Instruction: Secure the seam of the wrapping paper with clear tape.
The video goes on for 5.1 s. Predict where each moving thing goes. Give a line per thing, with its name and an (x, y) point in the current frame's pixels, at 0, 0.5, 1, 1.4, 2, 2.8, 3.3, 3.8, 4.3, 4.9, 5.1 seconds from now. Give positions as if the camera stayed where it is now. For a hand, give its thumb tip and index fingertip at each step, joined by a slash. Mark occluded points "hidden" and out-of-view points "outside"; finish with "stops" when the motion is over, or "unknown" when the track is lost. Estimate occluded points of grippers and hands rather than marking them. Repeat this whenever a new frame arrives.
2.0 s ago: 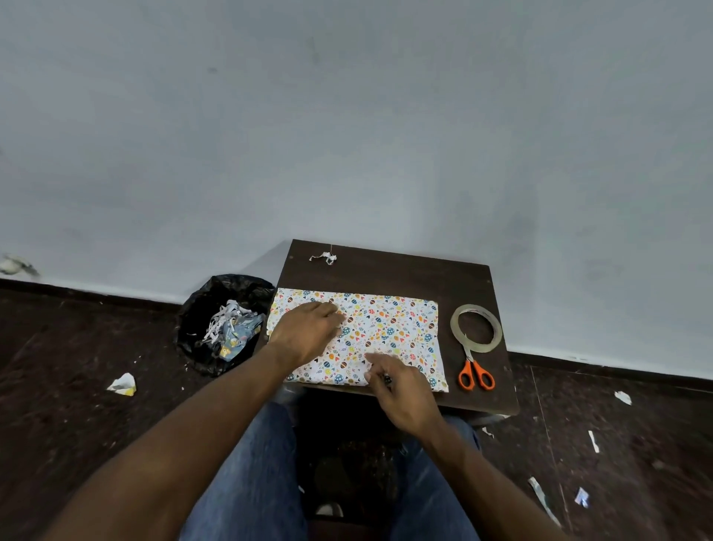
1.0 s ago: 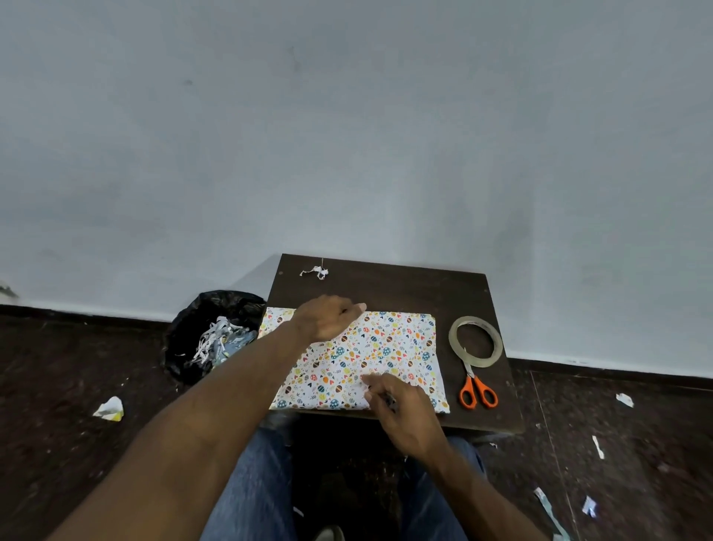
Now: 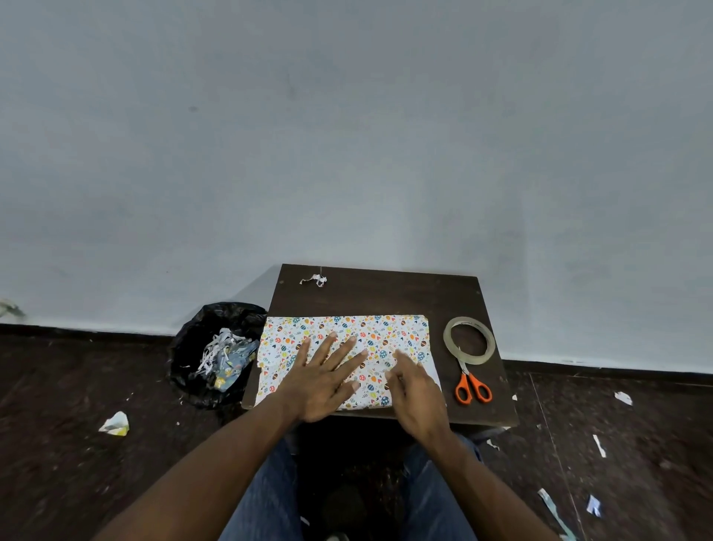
roll of clear tape: (469, 340) (469, 340) (469, 340) (469, 340) (469, 340) (469, 340) (469, 340) (469, 340) (467, 340) (420, 331) (384, 346)
left hand: (358, 382)/(366, 346) (358, 381)/(365, 346) (357, 381)/(365, 346) (358, 380)/(365, 345) (360, 381)/(365, 346) (358, 379)/(364, 347) (355, 382)/(346, 346) (354, 383)/(333, 348) (354, 383)/(334, 348) (350, 375)/(338, 350) (343, 341)/(349, 339)
right hand: (391, 370)/(393, 357) (394, 354)/(392, 363) (390, 358)/(387, 367) (388, 357)/(387, 368) (388, 355)/(393, 369) (388, 368)/(408, 386) (388, 371)/(406, 393) (400, 361)/(428, 385) (464, 362)/(465, 358) (416, 354)/(419, 352) (384, 372)/(386, 373)

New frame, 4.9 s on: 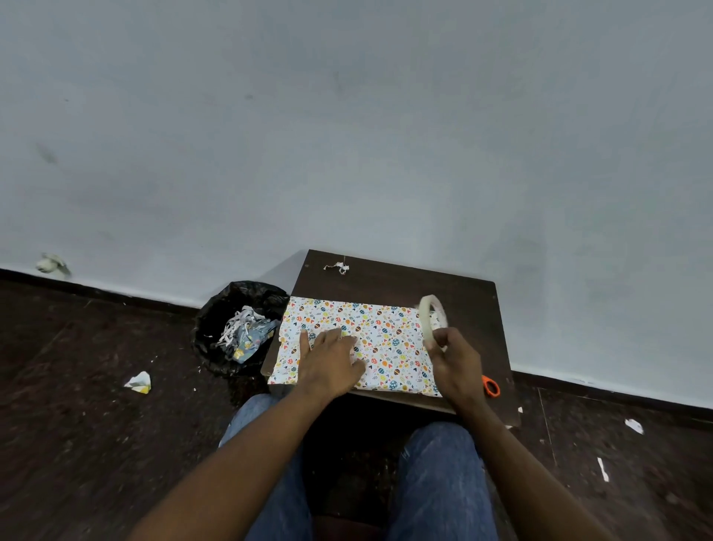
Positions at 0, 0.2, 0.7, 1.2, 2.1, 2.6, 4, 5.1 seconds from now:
roll of clear tape: (433, 322) (399, 331) (395, 346) (390, 355) (391, 373) (392, 378) (397, 373) (387, 375)
orange-handled scissors: (489, 385) (489, 385) (489, 385) (489, 385) (489, 385) (489, 385) (489, 385) (474, 363)
left hand: (364, 355)/(354, 333) (361, 322)/(367, 321) (376, 334)/(374, 336) (368, 327)/(370, 334) (389, 342)/(392, 338) (387, 344)/(390, 343) (393, 348)/(393, 313) (389, 345)/(398, 322)
right hand: (428, 343)/(431, 342) (396, 355)/(398, 356) (390, 375)/(395, 371) (386, 371)/(391, 374) (384, 378)/(377, 345) (386, 380)/(374, 343) (404, 377)/(405, 340) (469, 366)/(464, 377)

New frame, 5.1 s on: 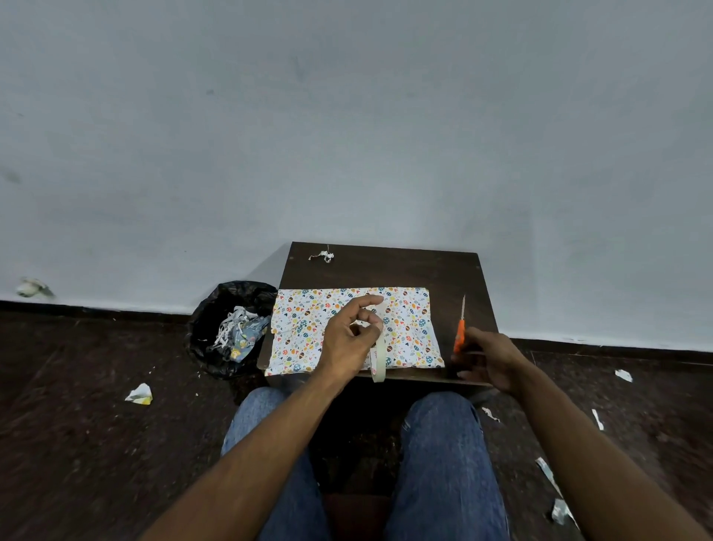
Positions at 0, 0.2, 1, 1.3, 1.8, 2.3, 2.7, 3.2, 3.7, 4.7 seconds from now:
roll of clear tape: (378, 352) (379, 353) (371, 353) (371, 356) (377, 361) (375, 361) (376, 362) (398, 352) (411, 323) (405, 320)
orange-handled scissors: (460, 330) (455, 316) (422, 341) (415, 346) (411, 344) (422, 351) (462, 348) stops
small piece of clear tape: hidden hidden hidden hidden hidden (379, 304) (368, 296) (372, 289) (356, 283) (351, 284)
left hand: (377, 323)/(383, 300) (379, 323)/(385, 300) (373, 323)/(378, 299) (374, 326)/(380, 303) (382, 332)/(390, 306) (377, 330)/(382, 304) (374, 331)/(371, 296) (379, 336)/(380, 290) (385, 329)/(360, 281) (383, 314)/(355, 283)
right hand: (458, 335)/(454, 346) (450, 325)/(439, 334) (420, 358)/(445, 361) (416, 365)/(454, 356) (415, 359)/(448, 354) (418, 365)/(453, 362) (457, 361)/(481, 371) (408, 344)/(418, 355) (391, 342)/(421, 356) (384, 342)/(408, 355)

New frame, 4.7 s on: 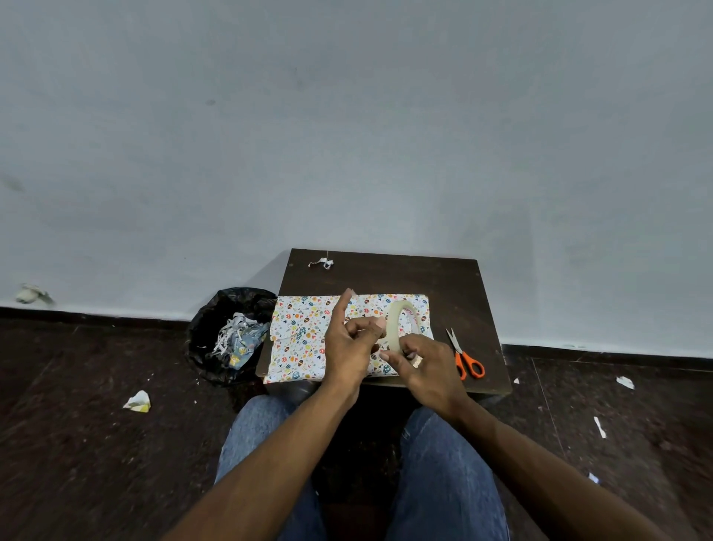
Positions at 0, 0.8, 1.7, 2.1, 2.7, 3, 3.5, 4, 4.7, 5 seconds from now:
roll of clear tape: (404, 327) (467, 325) stops
small piece of clear tape: (350, 291) (365, 312) (374, 331) (390, 341) (368, 331) (369, 329) hidden hidden hidden hidden
left hand: (382, 321)/(354, 291) (367, 334)/(368, 312) (372, 361)/(379, 331) (342, 340)/(343, 311) (347, 357)/(331, 322) stops
right hand: (383, 350)/(407, 362) (451, 333)/(463, 336) (372, 339)/(371, 337) (387, 339)/(387, 345) (367, 333)/(370, 337) (369, 336)/(372, 334) (366, 337)/(369, 333) (365, 336)/(370, 337) (371, 342)/(383, 352) (402, 324)/(412, 340)

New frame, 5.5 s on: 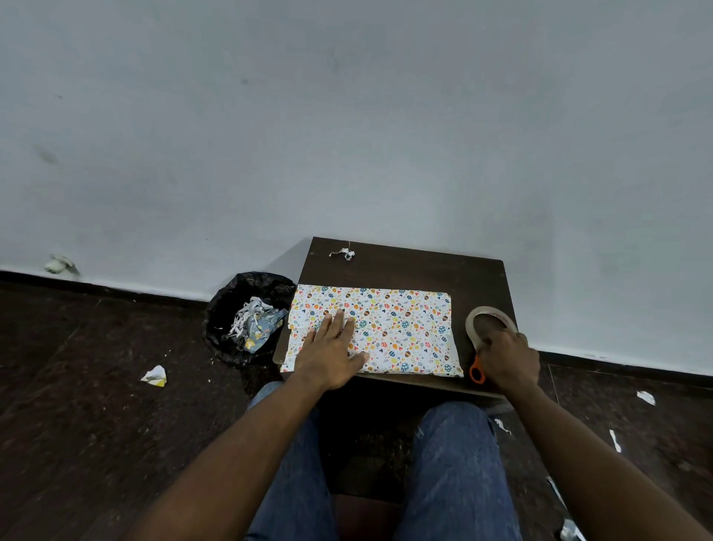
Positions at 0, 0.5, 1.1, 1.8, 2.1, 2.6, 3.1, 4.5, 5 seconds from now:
roll of clear tape: (490, 329) (450, 313) (404, 326) (398, 345) (400, 350) (400, 355) (399, 347) (396, 349) (394, 349)
left hand: (365, 350)/(350, 313) (369, 338)/(359, 320) (382, 320)/(384, 324) (391, 322)/(387, 328) (389, 325)/(389, 306) (388, 324)/(391, 327) (395, 324)/(398, 327) (393, 329)/(392, 305) (391, 333)/(393, 306)
right hand: (488, 347)/(487, 341) (447, 330)/(448, 328) (402, 348)/(404, 348) (396, 350)/(394, 323) (401, 350)/(392, 328) (399, 350)/(392, 326) (402, 349)/(397, 324) (464, 355)/(462, 357) (474, 373)/(497, 378)

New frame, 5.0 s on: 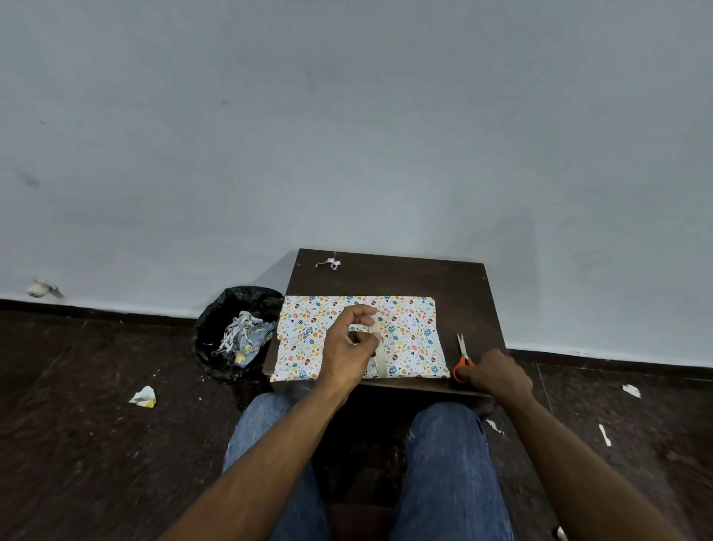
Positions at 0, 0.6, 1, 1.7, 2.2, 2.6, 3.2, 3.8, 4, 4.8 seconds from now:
roll of clear tape: (379, 352) (377, 361) (379, 370) (385, 376) (381, 374) (386, 371) (398, 332) (409, 326) (404, 326) (470, 319)
orange-handled scissors: (465, 359) (429, 343) (409, 355) (412, 362) (461, 345) (466, 360) (470, 364) stops
small piece of clear tape: hidden hidden hidden hidden (374, 311) (374, 307) (366, 296) (352, 290) (353, 293) (366, 318)
left hand: (376, 337)/(377, 311) (370, 328)/(374, 315) (375, 338)/(382, 323) (382, 344)/(388, 323) (379, 342)/(378, 311) (379, 349)/(378, 310) (390, 342)/(371, 297) (388, 328)/(354, 288) (387, 329)/(355, 291) (376, 347)/(368, 316)
right hand: (460, 373)/(482, 376) (428, 361)/(452, 362) (413, 369)/(440, 358) (411, 374)/(446, 368) (455, 356)/(484, 372) (464, 374)/(470, 377) (389, 349)/(401, 358) (383, 343)/(400, 356) (380, 347)/(399, 356) (464, 327)/(467, 326)

